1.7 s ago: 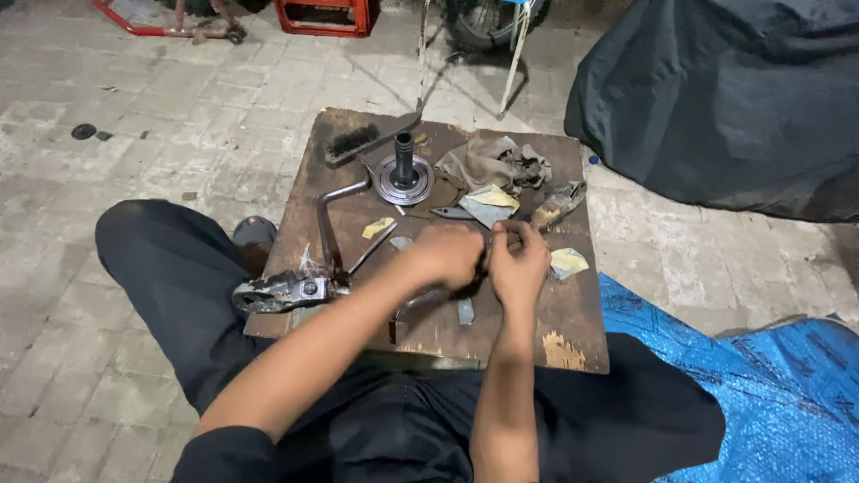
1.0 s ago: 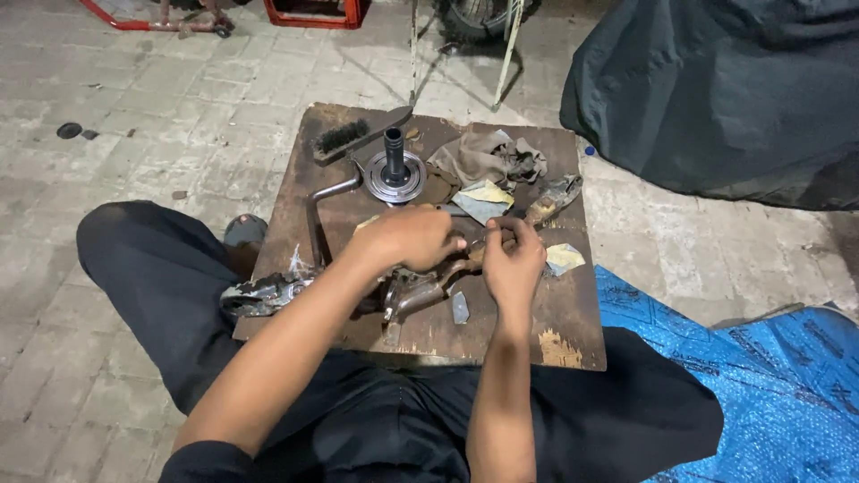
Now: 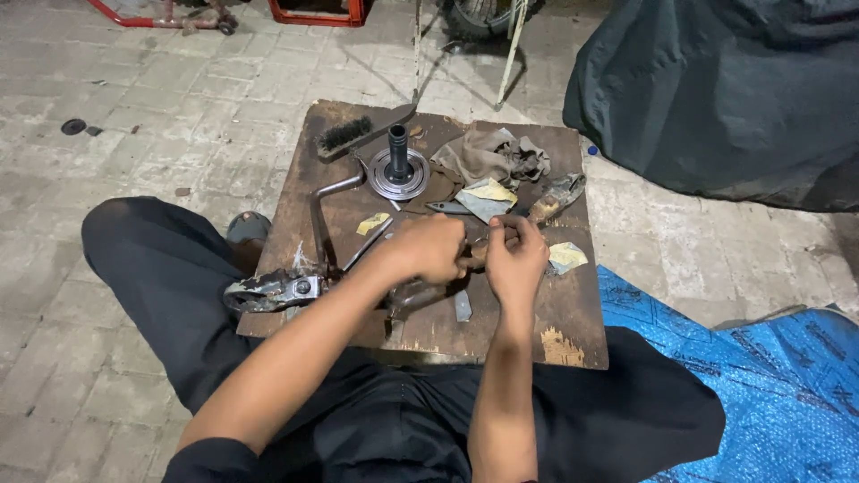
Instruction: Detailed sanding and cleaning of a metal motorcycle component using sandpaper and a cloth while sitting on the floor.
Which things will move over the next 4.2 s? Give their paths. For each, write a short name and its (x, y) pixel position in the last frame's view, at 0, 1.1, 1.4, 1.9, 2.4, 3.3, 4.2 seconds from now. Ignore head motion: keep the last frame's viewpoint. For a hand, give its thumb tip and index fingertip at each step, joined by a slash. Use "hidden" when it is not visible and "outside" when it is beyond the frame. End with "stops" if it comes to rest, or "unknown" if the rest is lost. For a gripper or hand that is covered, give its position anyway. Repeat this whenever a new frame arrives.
grey-brown cloth rag: (491, 156) (491, 156) (491, 156) (491, 156) (499, 160) (498, 190) (483, 236)
left hand: (457, 275)/(448, 270) (465, 265)/(463, 264) (448, 263)/(446, 255) (430, 210)/(426, 205) (460, 188)/(457, 182) (463, 222)/(457, 217) (422, 271)/(423, 241)
right hand: (496, 225)/(494, 225) (501, 221)/(496, 221) (501, 224)/(496, 224) (497, 223)/(495, 222) (500, 224)/(495, 222) (493, 217)/(499, 213) (465, 278)/(462, 268)

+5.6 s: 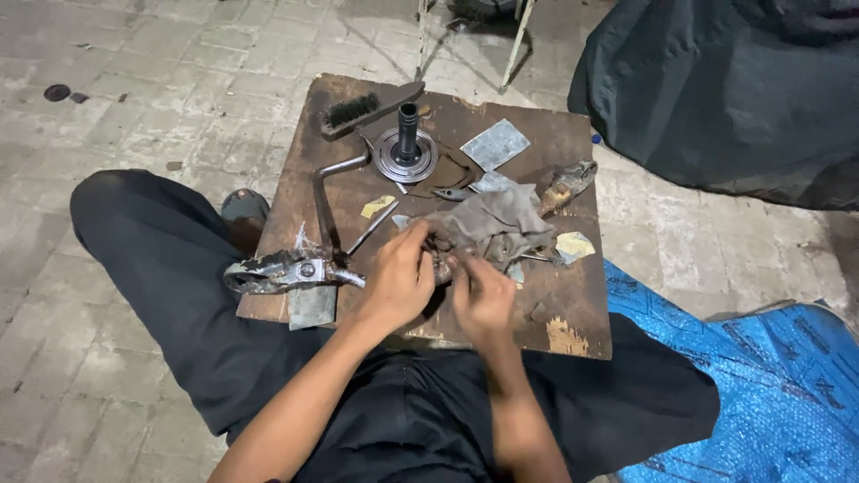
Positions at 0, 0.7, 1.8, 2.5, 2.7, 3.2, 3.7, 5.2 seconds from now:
grey-brown cloth rag: (497, 224) (491, 224) (489, 233) (483, 231) (487, 233) (482, 236) (482, 239) (573, 163)
left hand: (424, 249)/(431, 222) (421, 245)/(433, 221) (415, 237)/(429, 227) (371, 223)/(387, 212) (398, 234)/(406, 221) (418, 244)/(427, 231) (418, 247)/(426, 230) (391, 237)/(399, 220)
right hand: (458, 262)/(449, 260) (448, 277)/(441, 273) (435, 279)/(428, 277) (472, 259)/(464, 262) (452, 266)/(446, 272) (425, 288)/(423, 303) (429, 294)/(420, 308) (600, 182)/(679, 136)

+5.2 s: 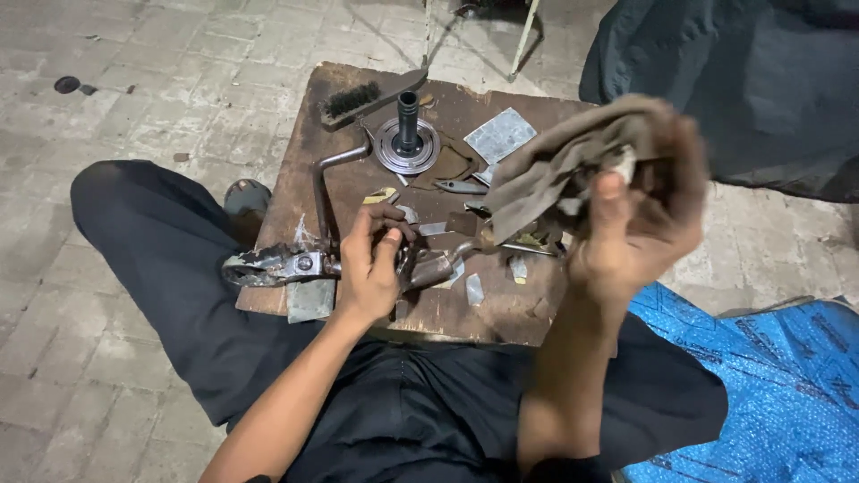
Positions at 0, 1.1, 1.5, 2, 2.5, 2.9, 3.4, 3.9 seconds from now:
grey-brown cloth rag: (577, 158) (453, 283) (461, 282) (457, 279) (460, 274) (461, 269) (466, 268) (490, 290)
left hand: (392, 233)/(401, 216) (408, 232)/(414, 222) (414, 237)/(419, 225) (407, 240)/(424, 229) (411, 243)/(421, 228) (407, 239)/(413, 229) (408, 238)/(413, 219) (406, 241)/(411, 221)
right hand: (605, 178)/(688, 131) (447, 246)/(443, 240) (459, 255)/(442, 228) (446, 241)/(438, 228) (448, 245)/(444, 244) (466, 252)/(454, 246) (471, 269)/(463, 265) (516, 271)/(507, 275)

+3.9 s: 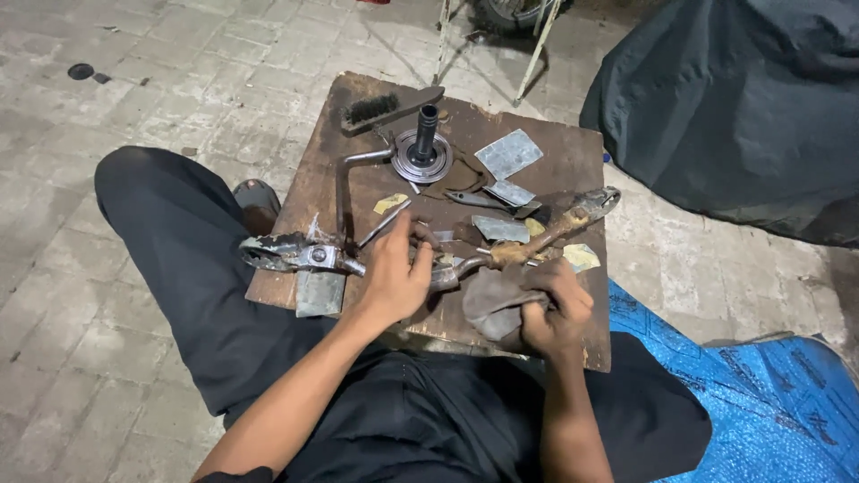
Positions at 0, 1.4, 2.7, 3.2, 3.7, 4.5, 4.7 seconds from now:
grey-brown cloth rag: (501, 301) (495, 289) (465, 300) (504, 277) (490, 267) (478, 267) (476, 268)
right hand: (527, 284)/(519, 288) (524, 269)/(514, 258) (464, 272)/(480, 274) (490, 272)/(522, 264) (455, 251)/(461, 250) stops

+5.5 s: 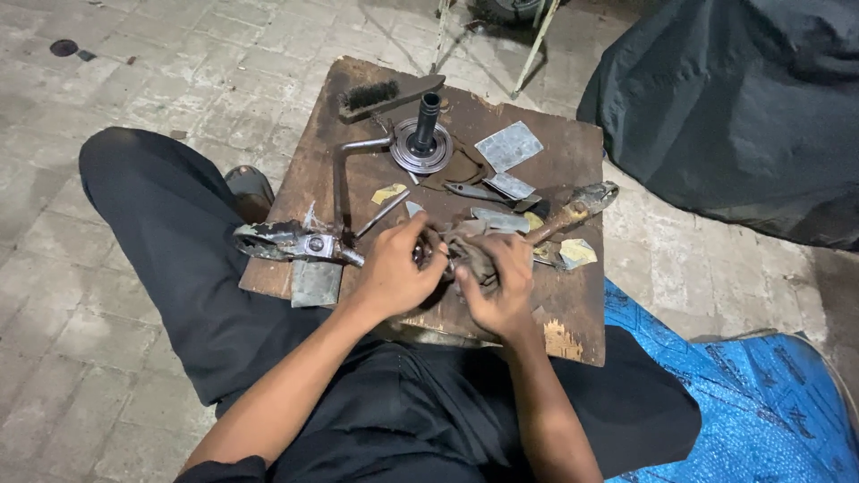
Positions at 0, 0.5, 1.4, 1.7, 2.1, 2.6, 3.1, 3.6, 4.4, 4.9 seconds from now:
grey-brown cloth rag: (474, 252) (476, 258) (474, 256) (474, 256) (467, 243) (606, 195) (476, 173) stops
left hand: (441, 251)/(439, 236) (445, 248)/(440, 245) (441, 245)/(441, 240) (437, 240)/(443, 242) (421, 224)/(435, 225) (420, 239)/(426, 219) (431, 240)/(439, 238) (434, 242)/(435, 244) (426, 254)/(422, 248) (420, 244)/(418, 254)
right hand: (453, 270)/(463, 242) (455, 263)/(460, 239) (453, 261)/(457, 240) (454, 262)/(456, 239) (454, 262)/(468, 238) (647, 185)/(645, 171) (519, 218)/(520, 211) (559, 302)/(552, 292) (455, 317)/(453, 305) (395, 310)/(417, 317)

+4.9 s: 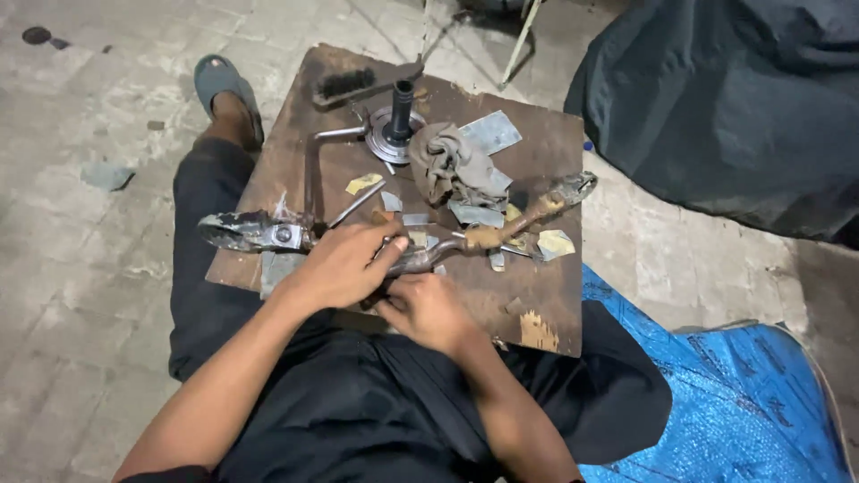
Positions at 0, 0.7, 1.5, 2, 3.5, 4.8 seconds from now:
left hand: (401, 236)/(400, 247) (404, 254)/(396, 235) (405, 259)/(398, 239) (401, 256)/(394, 237) (394, 255)/(394, 236) (394, 256)/(392, 237)
right hand: (377, 304)/(400, 311) (455, 274)/(450, 270) (519, 303)/(524, 279) (557, 261)/(582, 244) (516, 299)/(514, 291) (482, 257)/(487, 248)

